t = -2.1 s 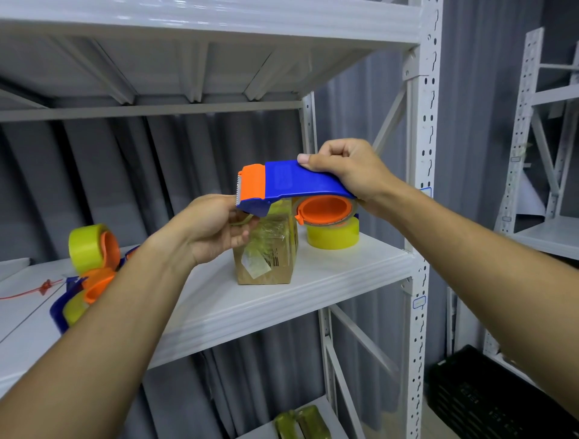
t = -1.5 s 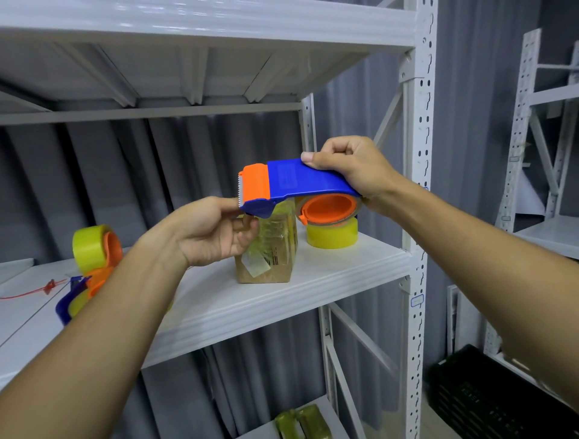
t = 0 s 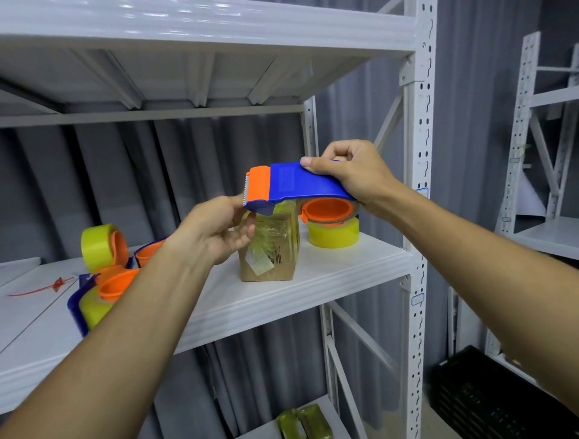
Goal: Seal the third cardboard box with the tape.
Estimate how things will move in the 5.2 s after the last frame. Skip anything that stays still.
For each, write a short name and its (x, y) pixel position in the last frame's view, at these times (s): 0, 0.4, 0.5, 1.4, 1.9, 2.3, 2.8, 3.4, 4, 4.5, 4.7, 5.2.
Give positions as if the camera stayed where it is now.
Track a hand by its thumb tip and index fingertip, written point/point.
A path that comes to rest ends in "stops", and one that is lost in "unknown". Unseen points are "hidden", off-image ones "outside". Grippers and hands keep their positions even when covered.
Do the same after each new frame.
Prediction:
blue and orange tape dispenser: (301, 190) (297, 192) (296, 192) (322, 205) (331, 208) (329, 212) (330, 215) (330, 216) (329, 213) (342, 211) (347, 212) (341, 213)
left hand: (258, 202)/(260, 200) (251, 193)/(261, 202) (248, 189)/(256, 209) (220, 207)/(221, 219) (233, 212)/(235, 221) (234, 217)/(225, 213) (240, 222)/(251, 219) (256, 226)/(254, 220) (270, 217)/(280, 211) (280, 221)/(286, 213) stops
right hand: (299, 156)/(318, 172) (296, 157)/(312, 175) (294, 159)/(309, 175) (316, 173)/(336, 189) (324, 177)/(341, 192) (323, 183)/(337, 197) (325, 185)/(338, 199) (327, 186)/(338, 200) (325, 185)/(337, 199) (338, 183)/(353, 196) (340, 186)/(360, 197) (309, 198)/(327, 182)

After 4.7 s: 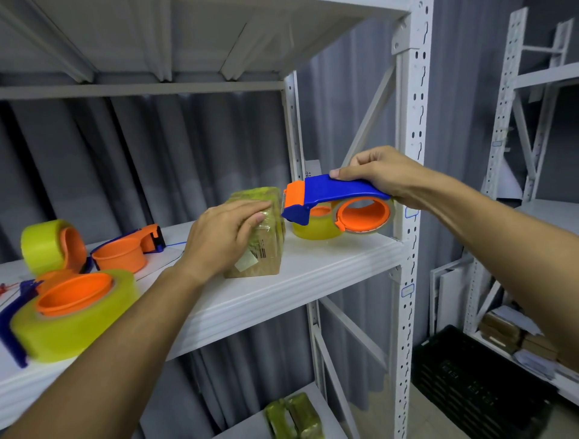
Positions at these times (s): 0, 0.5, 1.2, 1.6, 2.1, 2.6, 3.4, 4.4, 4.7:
blue and orange tape dispenser: (336, 201) (329, 201) (325, 202) (323, 205) (329, 206) (344, 208) (344, 206) (338, 222) (331, 228)
printed cardboard box with label and yellow tape: (256, 234) (256, 234) (256, 234) (258, 229) (257, 229) (258, 233) (251, 247) (227, 249) (216, 252)
left hand: (258, 212)/(268, 202) (259, 210)/(270, 203) (267, 203)/(266, 210) (271, 205)/(238, 203) (268, 208)/(222, 213) (257, 210)/(218, 217) (246, 208)/(236, 202) (245, 257)/(226, 217) (215, 278)/(225, 213)
right hand: (327, 171)/(350, 183) (292, 185)/(312, 166) (299, 175)/(328, 169) (293, 175)/(323, 175) (302, 175)/(332, 178) (321, 176)/(354, 183) (326, 175)/(359, 185) (321, 192)/(354, 200) (310, 195)/(344, 199)

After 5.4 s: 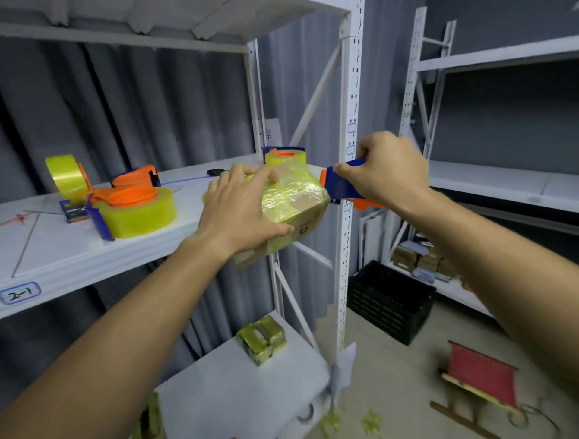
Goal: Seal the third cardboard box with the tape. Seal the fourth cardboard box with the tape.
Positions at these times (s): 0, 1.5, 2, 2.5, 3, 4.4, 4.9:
blue and orange tape dispenser: (351, 184) (283, 356) (258, 352) (252, 340) (251, 336) stops
printed cardboard box with label and yellow tape: (276, 208) (243, 380) (227, 378) (219, 362) (220, 373) (222, 367) (219, 374)
left hand: (293, 229)/(276, 180) (263, 354)/(238, 367) (242, 354)/(217, 365) (238, 339)/(216, 348) (238, 342)/(217, 355) (252, 345)/(245, 349) (250, 353)/(243, 357)
right hand: (337, 165)/(363, 169) (279, 352)/(284, 351) (255, 349)/(260, 347) (248, 337)/(253, 335) (248, 332)/(252, 331) (246, 329)/(250, 328) (248, 326)/(252, 326)

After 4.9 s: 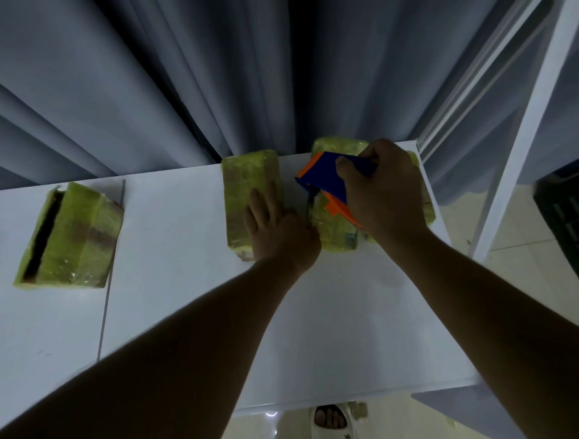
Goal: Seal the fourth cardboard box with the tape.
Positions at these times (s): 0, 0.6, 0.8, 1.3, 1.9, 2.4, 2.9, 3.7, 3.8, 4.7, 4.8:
blue and orange tape dispenser: (333, 181) (346, 170) (349, 157) (321, 185) (59, 355) outside outside outside outside outside outside
printed cardboard box with label and yellow tape: (252, 203) (250, 201) (249, 201) (261, 195) (272, 199) stops
left hand: (315, 221)/(296, 215) (327, 203)/(297, 206) (325, 203)/(292, 191) (302, 210)/(284, 191) (95, 350)/(88, 324) outside outside outside outside outside outside
right hand: (342, 158)/(354, 162) (363, 145)/(371, 154) (366, 124)/(375, 137) (333, 154)/(347, 165) (34, 334)/(68, 335) outside outside outside outside outside outside

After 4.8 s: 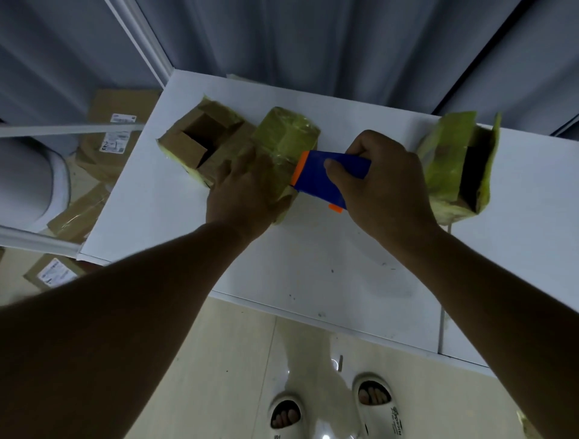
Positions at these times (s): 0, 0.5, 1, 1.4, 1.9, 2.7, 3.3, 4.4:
blue and orange tape dispenser: (331, 178) (344, 193) (414, 233) outside outside hidden hidden hidden
cardboard box with yellow-taped flaps: (279, 158) (278, 158) (335, 166) (479, 205) outside hidden hidden hidden
left hand: (292, 193)/(272, 160) (280, 200)/(270, 161) (354, 195)/(341, 154) (530, 264)/(500, 218) outside unknown
right hand: (327, 157)/(348, 162) (347, 172)/(362, 183) (422, 212)/(440, 219) outside outside unknown

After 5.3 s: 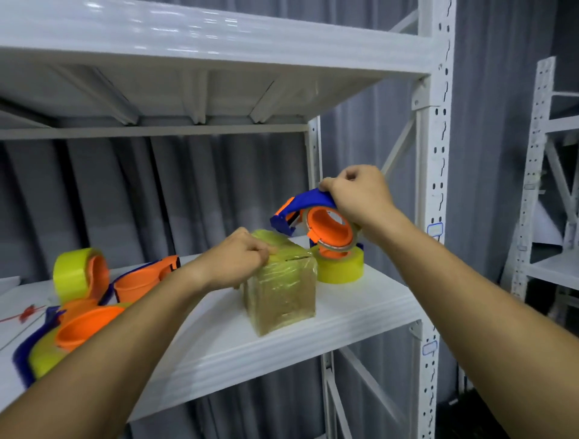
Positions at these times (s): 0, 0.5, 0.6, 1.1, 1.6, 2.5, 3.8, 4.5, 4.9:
blue and orange tape dispenser: (315, 220) (306, 210) (300, 210) (273, 217) (269, 223) (268, 226) (279, 227) (302, 225) (299, 227)
left hand: (261, 252)/(257, 263) (278, 249)/(278, 273) (281, 253)/(290, 268) (269, 262)/(274, 265) (258, 265)/(273, 259) (234, 273)/(228, 238) (241, 274)/(235, 261) (247, 274)/(245, 244) (248, 271)/(255, 250)
right hand: (320, 181)/(336, 196) (316, 173)/(323, 188) (310, 175)/(317, 189) (285, 185)/(287, 191) (278, 191)/(282, 195) (279, 197)/(278, 204) (281, 194)/(285, 204) (302, 192)/(306, 205) (292, 194)/(301, 210)

